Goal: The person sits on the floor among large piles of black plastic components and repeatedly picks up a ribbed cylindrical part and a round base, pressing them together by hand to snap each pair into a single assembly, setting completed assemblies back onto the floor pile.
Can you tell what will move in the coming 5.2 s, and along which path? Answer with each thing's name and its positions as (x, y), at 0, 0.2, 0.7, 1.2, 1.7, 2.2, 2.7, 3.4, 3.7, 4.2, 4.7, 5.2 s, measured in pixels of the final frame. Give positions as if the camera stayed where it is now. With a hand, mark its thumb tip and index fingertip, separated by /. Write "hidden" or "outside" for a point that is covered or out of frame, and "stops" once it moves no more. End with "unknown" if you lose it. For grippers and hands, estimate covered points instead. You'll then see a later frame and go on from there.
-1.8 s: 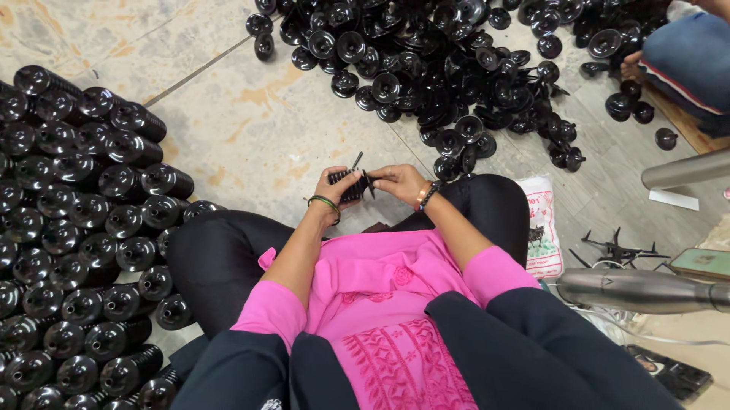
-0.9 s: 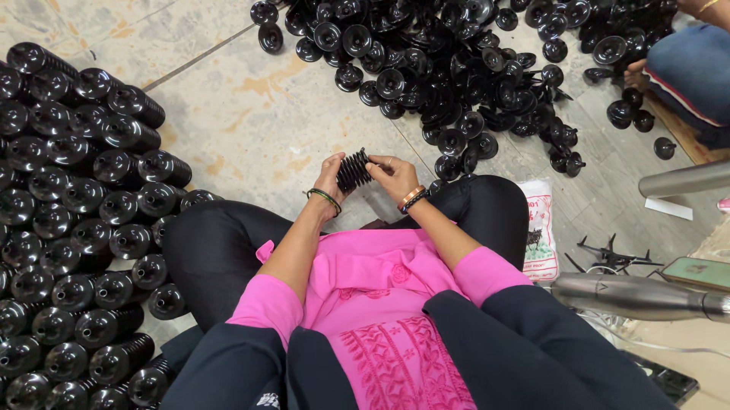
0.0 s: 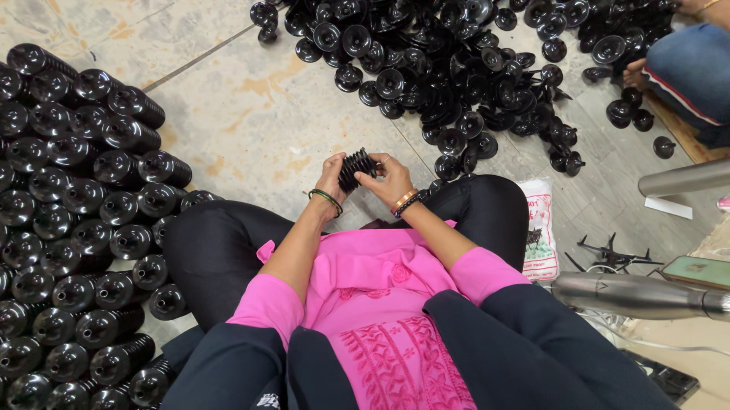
ribbed stack of black plastic discs: (358, 169) (360, 168) (348, 170) (354, 170) (356, 177) (360, 198) (222, 176) (208, 175) stops
left hand: (338, 152)/(344, 149) (337, 152)/(344, 148) (335, 156)/(330, 158) (338, 157)/(336, 159) (320, 149)/(336, 154) (348, 203)/(349, 172) (210, 173)/(205, 153) (320, 226)/(307, 164) (338, 236)/(310, 168) (339, 236)/(313, 168) (345, 159)/(320, 152) (319, 154)/(312, 154)
right hand: (358, 174)/(369, 156) (353, 180)/(372, 156) (436, 130)/(453, 102) (369, 156)/(371, 152) (363, 169)/(361, 161) (401, 153)/(414, 125) (400, 182)/(413, 164) (398, 144)/(408, 130) (407, 54)/(410, 36) (405, 100)/(403, 85) (402, 155)/(398, 138) (353, 171)/(338, 164)

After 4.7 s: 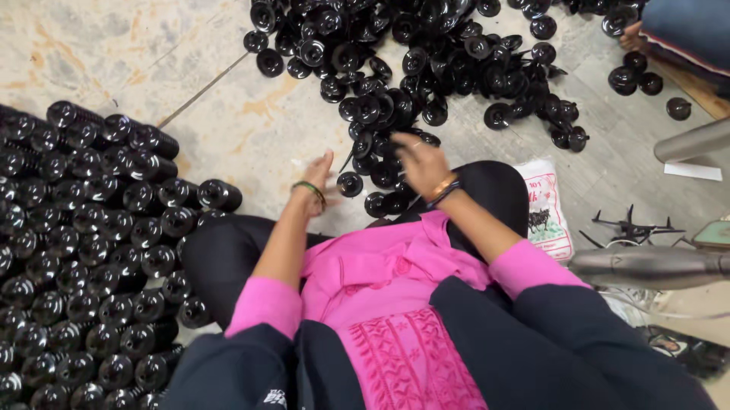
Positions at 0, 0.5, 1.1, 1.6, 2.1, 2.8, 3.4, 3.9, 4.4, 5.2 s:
ribbed stack of black plastic discs: hidden (321, 192) (322, 191) (343, 200) (341, 189) (341, 190) (343, 183) (344, 185) (349, 186) (346, 180)
thin black stick: (346, 162) (346, 162) (346, 162) (346, 162) (346, 162) (346, 162) (326, 163) (313, 171) (316, 169) hidden
left hand: (348, 164)/(325, 161) (322, 163)/(317, 164) (294, 159)/(323, 164) (356, 191)/(348, 170) (336, 162)/(342, 172) (351, 176)/(339, 170) (337, 164)/(337, 168) (339, 168)/(338, 168) (340, 166)/(343, 171) (321, 161)/(341, 166)
right hand: (399, 154)/(393, 138) (358, 175)/(343, 170) (338, 177)/(336, 170) (346, 182)/(345, 184) (357, 173)/(364, 163) (350, 165)/(355, 164) (355, 183)/(351, 173) (364, 175)/(360, 167) (362, 175)/(359, 172) (354, 183)/(357, 171)

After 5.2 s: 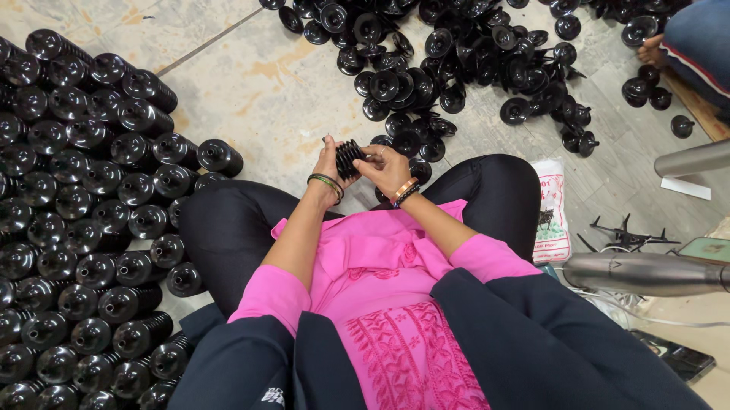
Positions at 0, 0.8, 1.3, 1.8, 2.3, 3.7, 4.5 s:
left hand: (325, 137)/(344, 144) (336, 137)/(328, 143) (361, 162)/(344, 152) (343, 148)/(329, 147) (345, 144)/(331, 144) (340, 146)/(335, 140) (332, 133)/(339, 124)
right hand: (358, 163)/(362, 151) (380, 149)/(372, 143) (364, 162)/(360, 162) (398, 136)/(405, 132) (391, 151)/(393, 134) (386, 138)/(385, 121) (371, 150)/(366, 148)

